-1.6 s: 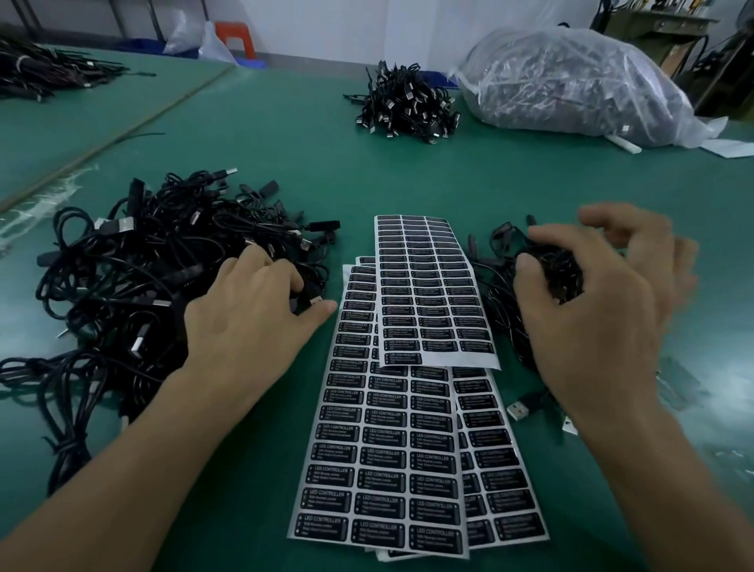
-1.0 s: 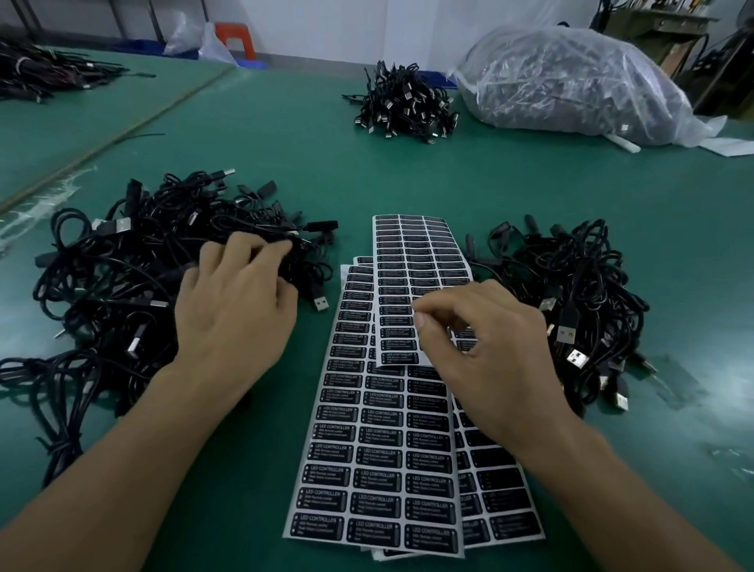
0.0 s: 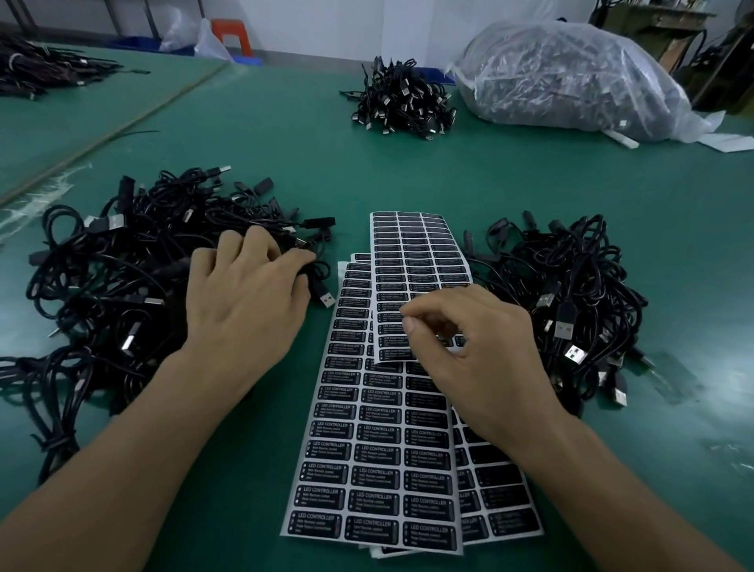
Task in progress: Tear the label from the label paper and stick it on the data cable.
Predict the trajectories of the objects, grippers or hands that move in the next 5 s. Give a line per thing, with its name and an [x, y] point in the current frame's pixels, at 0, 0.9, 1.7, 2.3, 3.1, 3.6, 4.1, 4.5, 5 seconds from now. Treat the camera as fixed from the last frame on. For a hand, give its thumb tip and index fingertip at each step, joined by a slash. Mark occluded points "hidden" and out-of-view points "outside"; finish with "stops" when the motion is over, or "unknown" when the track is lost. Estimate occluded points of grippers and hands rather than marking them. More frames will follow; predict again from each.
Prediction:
black bundled USB cable: [295, 267] [366, 269] [331, 319] [319, 353] [370, 423] [375, 423] [369, 429] [369, 431] [361, 375]
shorter sheet of black labels: [419, 278] [419, 278] [419, 278] [419, 278] [417, 275] [434, 269] [443, 263] [437, 265] [420, 278]
small black label sticker: [397, 355] hidden hidden hidden [392, 373] [396, 352] [398, 339] [397, 343] [377, 304]
left hand: [302, 274]/[302, 253] [349, 255]/[349, 268] [297, 206]/[330, 219] [324, 244]/[344, 249] [392, 302]/[374, 327] [416, 349]/[375, 326] [411, 346]/[359, 338] [404, 340]/[358, 335] [360, 290]/[305, 293]
right hand: [412, 318]/[399, 320] [379, 338]/[398, 262] [378, 345]/[373, 326] [372, 371]/[366, 356] [418, 332]/[452, 253] [429, 321]/[444, 240] [411, 328]/[417, 278] [407, 332]/[412, 281] [417, 353]/[423, 276]

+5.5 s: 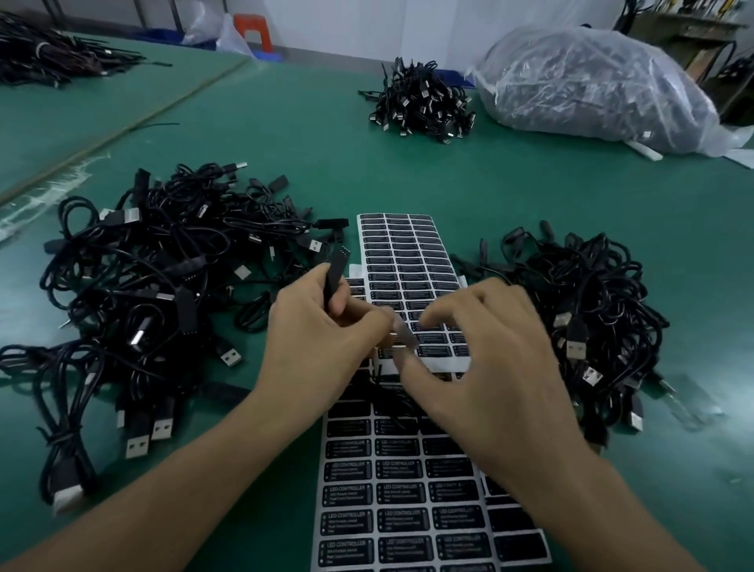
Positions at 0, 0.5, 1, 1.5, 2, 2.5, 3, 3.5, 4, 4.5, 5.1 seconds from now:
black bundled USB cable: [383, 395] [388, 399] [393, 403] [392, 404] [393, 407] [397, 410] [399, 411] [403, 428] [399, 441] [398, 440] [403, 444]
small black label sticker: [402, 331] [406, 332] [409, 324] [410, 327] [429, 296] [419, 299] [428, 310] [463, 235] [469, 259] [428, 286] [426, 287]
left hand: [383, 315]/[338, 312] [392, 317]/[342, 315] [392, 313]/[350, 312] [384, 312]/[349, 313] [387, 287]/[364, 310] [413, 320]/[363, 305] [421, 326]/[371, 318] [413, 303]/[414, 338] [399, 304]/[417, 342] [411, 304]/[418, 353] [417, 310]/[420, 359]
right hand: [396, 351]/[424, 331] [404, 343]/[416, 347] [397, 345]/[418, 323] [407, 338]/[421, 333] [430, 306]/[429, 315] [425, 307]/[420, 312] [428, 308]/[428, 325] [429, 296]/[462, 241] [469, 279]/[463, 273] [434, 299]/[419, 298] [435, 302]/[426, 299]

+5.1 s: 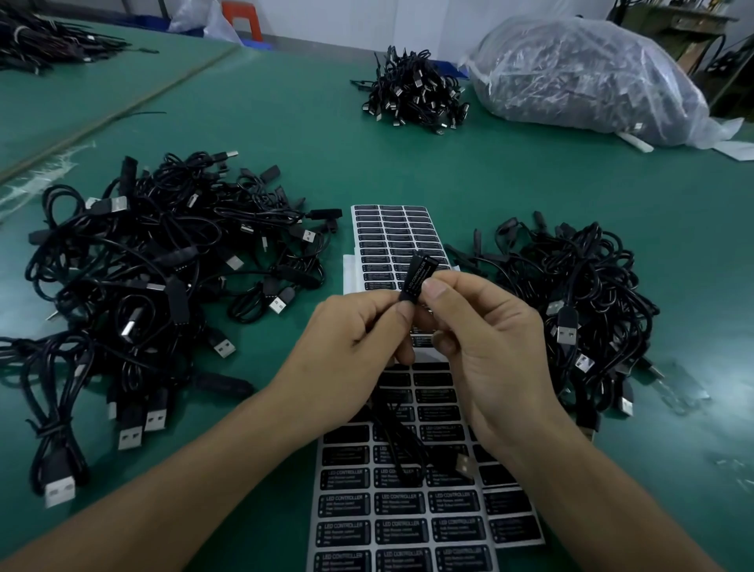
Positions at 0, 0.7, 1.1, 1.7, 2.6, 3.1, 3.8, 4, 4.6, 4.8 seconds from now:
left hand: [412, 299]/[414, 348] [411, 304]/[427, 348] [418, 305]/[422, 353] [408, 290]/[410, 350] [417, 299]/[421, 352] [418, 298]/[429, 352] [423, 307]/[438, 348] [421, 307]/[433, 347] [421, 304]/[424, 353] [416, 300]/[416, 356]

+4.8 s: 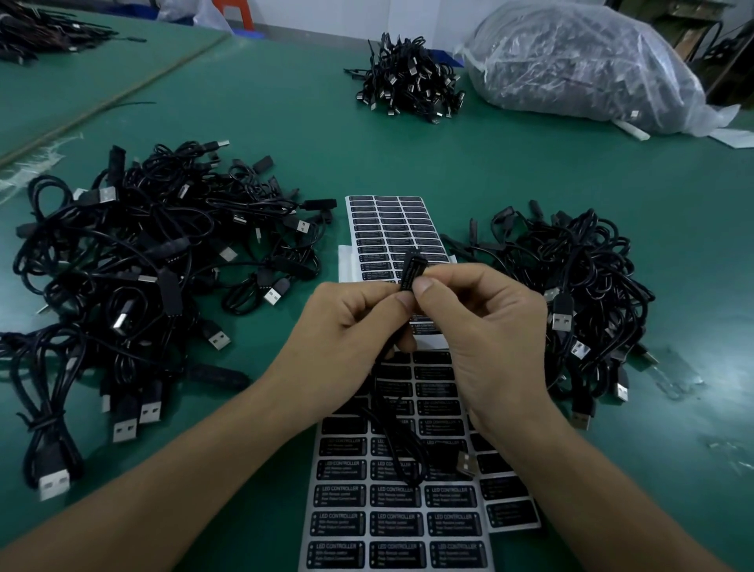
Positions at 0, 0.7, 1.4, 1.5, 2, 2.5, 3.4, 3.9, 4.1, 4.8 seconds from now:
black bundled USB cable: [397, 430] [396, 431] [395, 432] [395, 432] [396, 430] [396, 431] [351, 307] [561, 222] [592, 236] [575, 231]
small black label sticker: [413, 271] [411, 273] [412, 273] [412, 272] [410, 270] [422, 266] [301, 191] [509, 116] hidden hidden
left hand: [412, 288]/[413, 344] [409, 286]/[412, 334] [408, 285]/[413, 331] [409, 288]/[414, 328] [407, 285]/[414, 326] [411, 296]/[413, 343] [310, 217]/[351, 230] [279, 225]/[274, 210] [304, 260]/[281, 238] [280, 245]/[260, 233]
right hand: [413, 283]/[417, 281] [409, 287]/[413, 285] [409, 287]/[413, 287] [408, 285]/[413, 285] [410, 286]/[445, 277] [412, 275]/[410, 261] [363, 327]/[364, 317] [554, 220]/[566, 191] [580, 231]/[607, 199] [427, 305]/[417, 305]

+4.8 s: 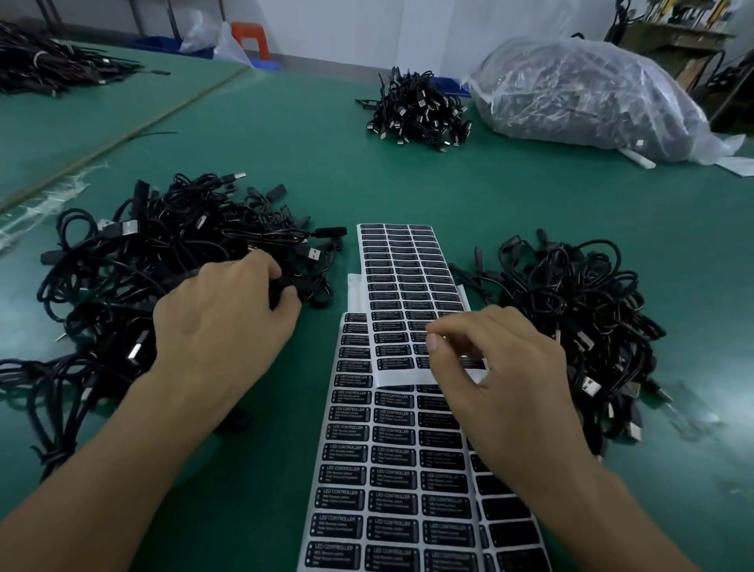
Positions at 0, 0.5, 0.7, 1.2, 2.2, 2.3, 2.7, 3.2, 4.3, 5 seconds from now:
black bundled USB cable: [280, 292] [299, 255] [321, 329] [251, 385] [245, 384] [243, 384] [222, 391] [241, 395] stops
shorter sheet of black labels: [412, 296] [412, 296] [412, 296] [411, 293] [404, 291] [403, 286] [402, 285] [386, 281] [388, 286] [387, 291]
small black label sticker: hidden hidden hidden hidden hidden hidden hidden [387, 348] [386, 330] [405, 330]
left hand: [291, 275]/[273, 263] [310, 252]/[296, 255] [378, 303]/[382, 296] [404, 326]/[388, 337] [423, 376]/[388, 343] [423, 376]/[390, 342] [367, 358]/[355, 333] [412, 351]/[391, 335] [376, 312]/[332, 324] [398, 324]/[348, 329]
right hand: [436, 339]/[425, 339] [431, 342]/[423, 326] [418, 346]/[432, 275] [408, 363]/[441, 307] [414, 358]/[440, 292] [411, 361]/[432, 287] [448, 334]/[455, 297] [435, 340]/[430, 320] [424, 366]/[433, 359] [383, 353]/[399, 349]

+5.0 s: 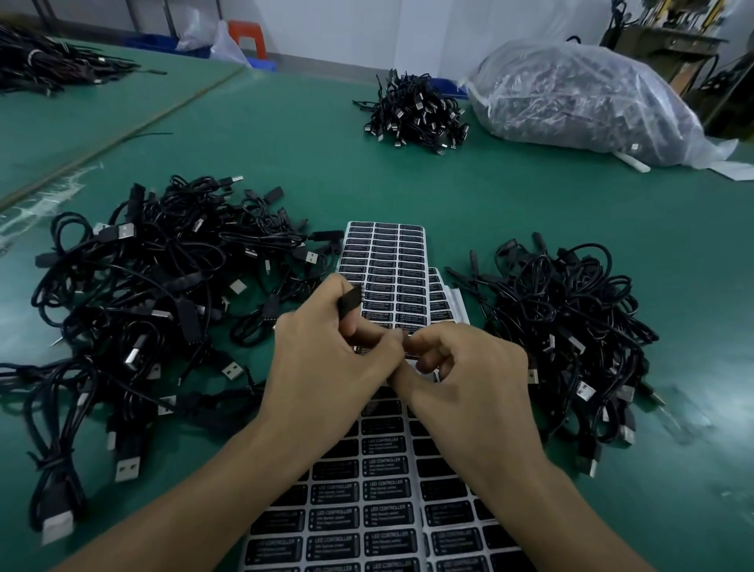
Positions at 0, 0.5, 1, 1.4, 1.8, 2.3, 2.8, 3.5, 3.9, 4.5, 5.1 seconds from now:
small black label sticker: [402, 335] [419, 322] [418, 322] [431, 317] [470, 259] [483, 269] [426, 307] [422, 310] [421, 312] stops
left hand: [395, 329]/[346, 335] [400, 336]/[354, 333] [402, 334]/[349, 326] [413, 325]/[370, 333] [398, 308]/[397, 339] [407, 335]/[395, 369] [398, 320]/[412, 350] [411, 329]/[421, 359] [416, 330]/[417, 365] [407, 329]/[413, 368] [409, 331]/[421, 364]
right hand: [380, 357]/[396, 354] [415, 328]/[410, 342] [413, 326]/[414, 330] [427, 321]/[424, 338] [421, 313]/[469, 266] [444, 306]/[478, 277] [427, 316]/[418, 327] [424, 320]/[418, 329] [423, 322]/[417, 330] stops

